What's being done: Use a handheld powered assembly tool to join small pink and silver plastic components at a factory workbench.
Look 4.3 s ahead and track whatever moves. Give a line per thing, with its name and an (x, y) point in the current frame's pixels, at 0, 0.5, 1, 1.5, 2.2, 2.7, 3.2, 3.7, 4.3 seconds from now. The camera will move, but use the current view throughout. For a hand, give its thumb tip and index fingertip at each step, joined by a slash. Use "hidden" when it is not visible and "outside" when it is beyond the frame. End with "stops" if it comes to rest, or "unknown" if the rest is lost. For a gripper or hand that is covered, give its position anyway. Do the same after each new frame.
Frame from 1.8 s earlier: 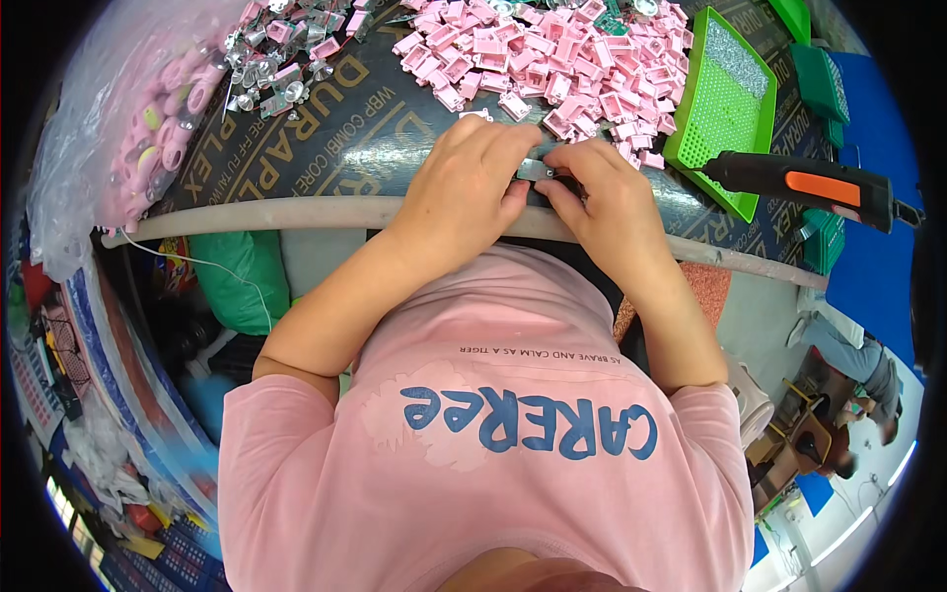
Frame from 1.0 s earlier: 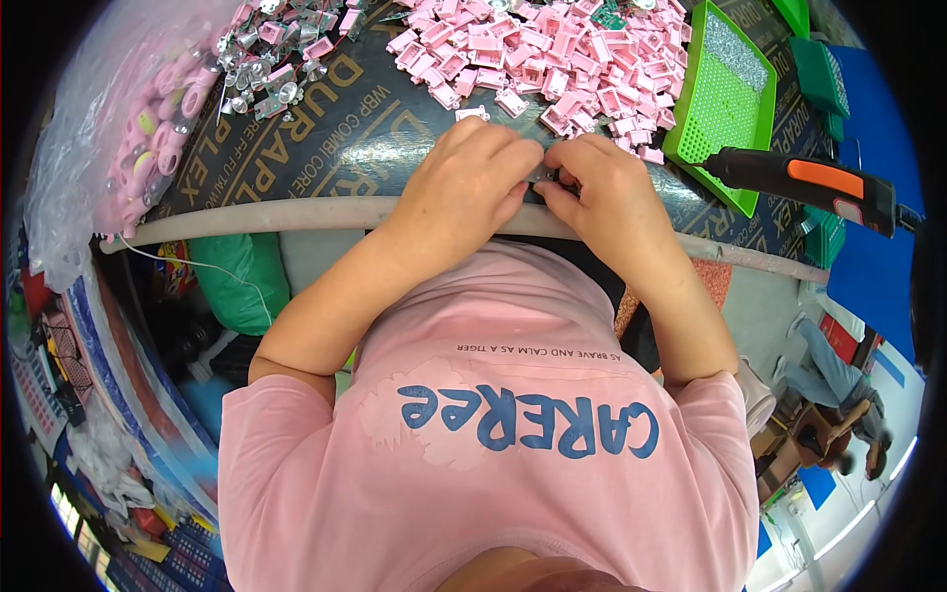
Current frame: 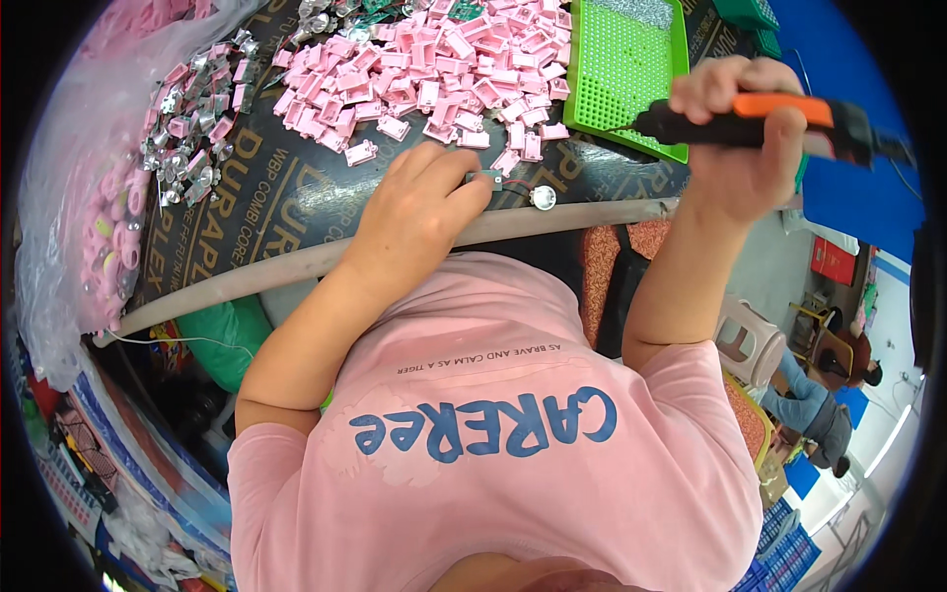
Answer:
black and orange electric screwdriver: (758, 126) (762, 126) (769, 137) (654, 112) (625, 120) (756, 164) (757, 120) (785, 146) (604, 97)
green circuit board with wired silver reflector: (490, 179) (490, 180) (489, 179) (495, 180) (500, 179) (470, 183) (461, 181) (468, 195) (469, 167)
left hand: (468, 207)/(475, 191) (470, 204)/(478, 189) (467, 200)/(480, 181) (478, 210)/(485, 187) (480, 215)/(479, 202) (444, 204)/(459, 186) (444, 185)/(453, 165) (472, 181)/(463, 155) (453, 187)/(459, 173)
right hand: (760, 109)/(762, 86) (719, 81)/(736, 92) (734, 89)/(753, 97) (581, 98)/(616, 81) (505, 120)/(561, 83) (679, 124)/(741, 104) (718, 70)/(730, 80) (789, 106)/(784, 115) (528, 81)/(564, 58)

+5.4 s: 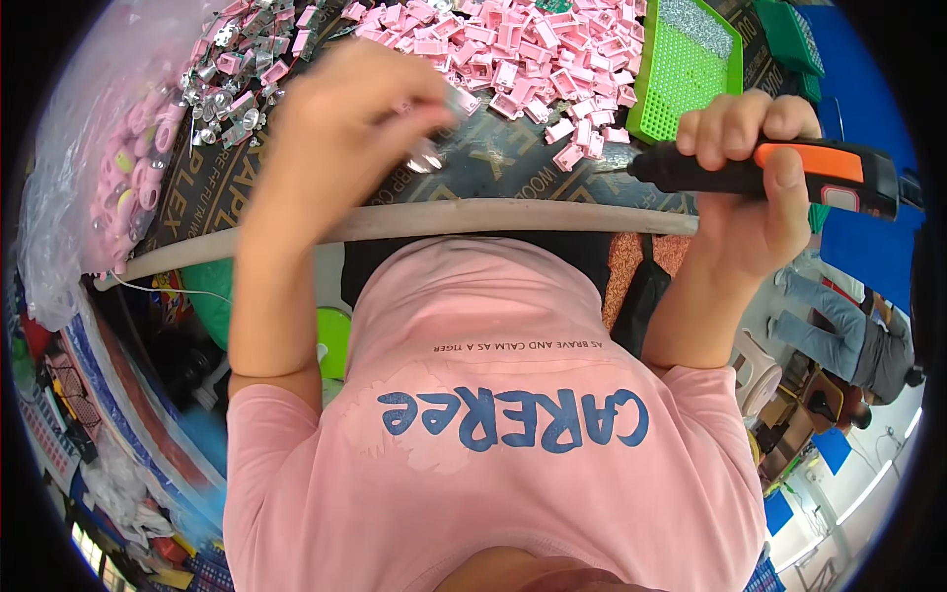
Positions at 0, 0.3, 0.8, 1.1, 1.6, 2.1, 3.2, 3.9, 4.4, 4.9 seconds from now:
black and orange electric screwdriver: (769, 170) (790, 144) (790, 144) (790, 144) (790, 144) (790, 144) (790, 144) (790, 144) (781, 140) (822, 184)
green circuit board with wired silver reflector: hidden hidden hidden hidden hidden hidden (488, 145) (488, 138) (508, 146) (551, 168)
left hand: (425, 102)/(422, 80) (181, 15)/(172, 4) (574, 179)/(582, 157) (501, 164)/(512, 141) (480, 2)/outside outside (470, 158)/(483, 118) (475, 166)/(488, 146) (493, 166)/(503, 150) (529, 184)/(543, 173)
right hand: (769, 161)/(778, 127) (696, 219)/(727, 185) outside outside outside (541, 20)/outside (509, 149)/(496, 132) (509, 144)/(500, 136) (752, 124)/(793, 103) (801, 135)/(806, 146)

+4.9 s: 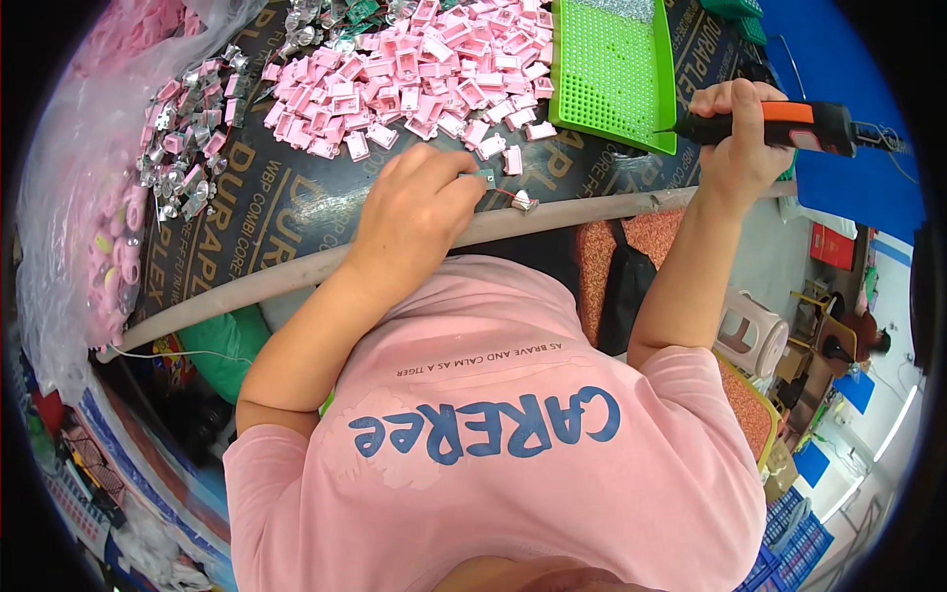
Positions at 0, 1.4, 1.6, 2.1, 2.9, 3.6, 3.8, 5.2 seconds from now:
black and orange electric screwdriver: (767, 124) (615, 106) (609, 105) (605, 112) (614, 108) (604, 117) (596, 113) (760, 125)
green circuit board with wired silver reflector: (482, 179) (486, 180) (485, 180) (487, 180) (485, 180) (484, 180) (484, 180) (462, 200)
left hand: (465, 199)/(474, 186) (467, 211)/(478, 188) (472, 207)/(476, 192) (475, 208)/(474, 198) (466, 207)/(476, 191) (468, 207)/(474, 193) (468, 207)/(473, 196) (443, 197)/(440, 161)
right hand: (735, 79)/(744, 89) (504, 121)/(541, 96) (496, 126)/(537, 101) (483, 140)/(522, 106) (495, 134)/(539, 104) (483, 140)/(534, 102) (481, 138)/(525, 113) (730, 80)/(733, 95)

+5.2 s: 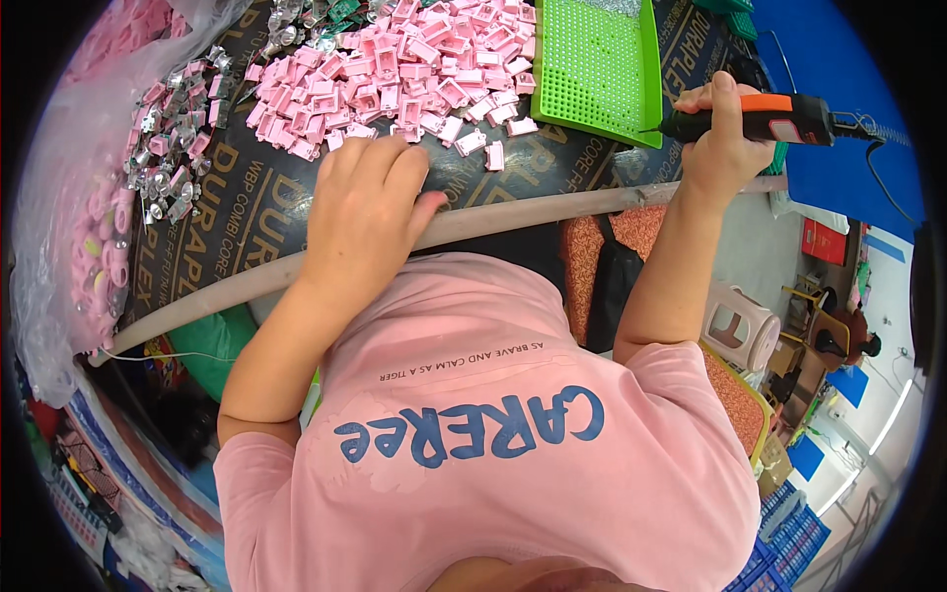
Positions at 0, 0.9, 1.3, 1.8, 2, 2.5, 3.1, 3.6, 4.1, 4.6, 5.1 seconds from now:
black and orange electric screwdriver: (749, 118) (675, 115) (549, 77) (527, 71) (525, 74) (508, 93) (672, 78) stops
green circuit board with wired silver reflector: (444, 197) (426, 174) (425, 178) (427, 178) (429, 177) (426, 174) hidden hidden hidden hidden hidden
left hand: (425, 195)/(421, 158) (409, 197)/(414, 177) (414, 200)/(420, 188) (417, 201)/(421, 188) (418, 201)/(422, 188) (410, 195)/(417, 188) (145, 129)/(134, 112) (254, 73)/(267, 66) (280, 64)/(280, 39) (373, 197)/(372, 182) (357, 203)/(343, 182)
right hand: (717, 73)/(721, 89) (666, 75)/(646, 73) (453, 89)/(475, 69) (432, 95)/(460, 71) (426, 102)/(453, 78) (406, 133)/(426, 100) (608, 227)/(623, 183) unknown

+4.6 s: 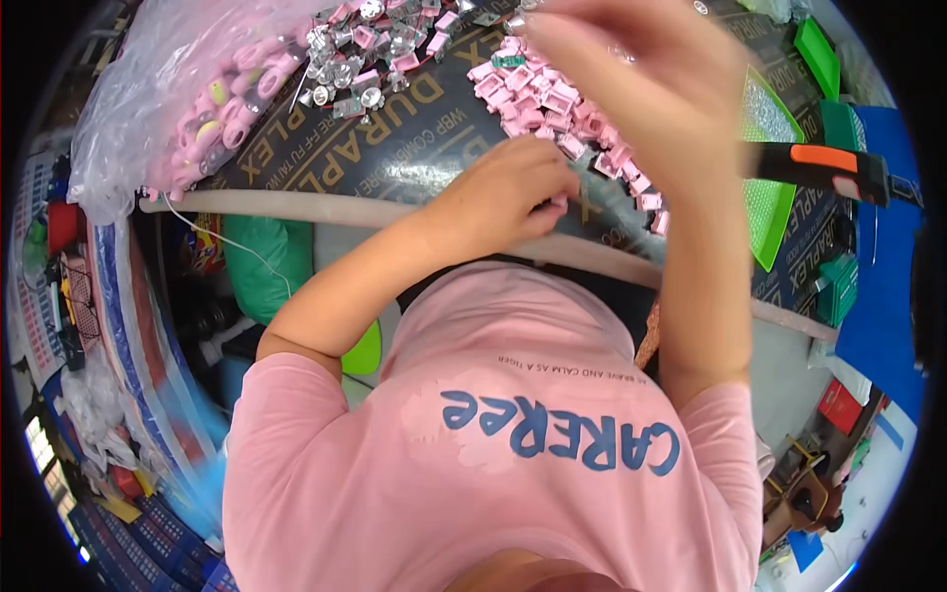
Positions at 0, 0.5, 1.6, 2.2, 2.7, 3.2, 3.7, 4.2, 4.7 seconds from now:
black and orange electric screwdriver: (802, 166) (802, 166) (802, 166) (802, 166) (802, 166) (802, 166) (849, 275) (838, 221) (850, 244)
green circuit board with wired silver reflector: hidden hidden (585, 197) (575, 196) (575, 198) (581, 192) (628, 218) stops
small pink plastic housing: (545, 204) (542, 188) (563, 197) hidden hidden hidden hidden hidden hidden
left hand: (557, 202)/(567, 190) (535, 198)/(539, 175) (557, 213)/(575, 171) (559, 210)/(575, 172) (555, 208)/(576, 168) (562, 214)/(571, 204) (604, 231)/(623, 223) stops
right hand: (555, 37)/(554, 6) (506, 8)/(508, 2) (592, 215)/(588, 183) (585, 208)/(582, 182) (587, 208)/(584, 182) (772, 261)/(818, 285) (850, 243)/(840, 230) (813, 175)/(816, 186) (842, 201)/(837, 206)

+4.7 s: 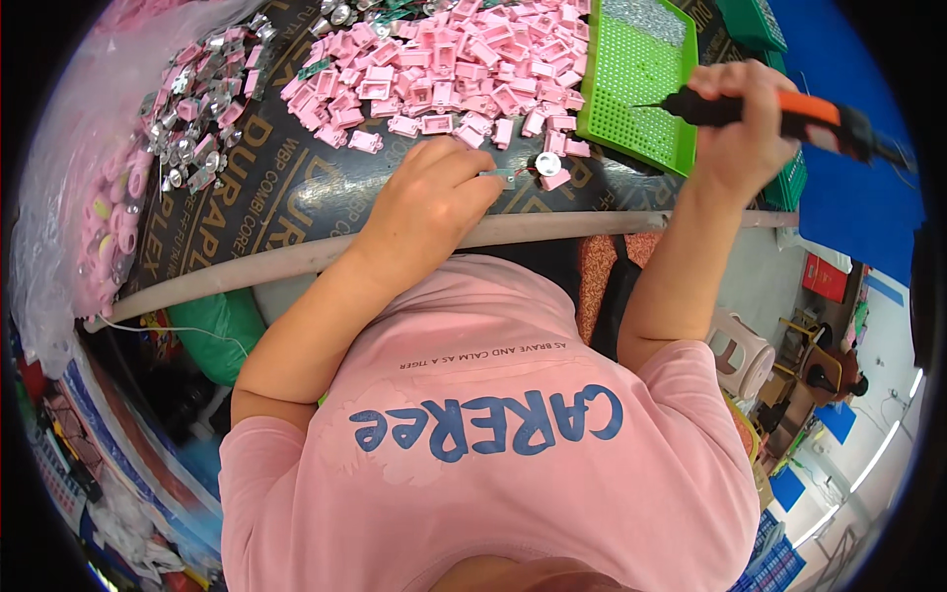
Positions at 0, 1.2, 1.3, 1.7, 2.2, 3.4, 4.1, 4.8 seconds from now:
black and orange electric screwdriver: (769, 114) (634, 128) (633, 128) (769, 120) (749, 94) (666, 159) (653, 165) (735, 195)
green circuit board with wired silver reflector: (502, 179) (507, 178) (507, 178) (494, 173) hidden (498, 191) (501, 192) (454, 171)
left hand: (477, 199)/(493, 183) (492, 203)/(495, 190) (492, 203)/(496, 190) (458, 199)/(481, 173) (459, 216)/(464, 204) (483, 214)/(488, 199) (489, 215)/(488, 204) (421, 176)/(417, 162)
right hand: (746, 68)/(742, 76) (520, 132)/(549, 119) (520, 133)/(549, 119) (705, 70)/(729, 72) (709, 55)/(715, 64) (565, 147)/(616, 122) (532, 163)/(585, 131) (677, 224)/(696, 141)

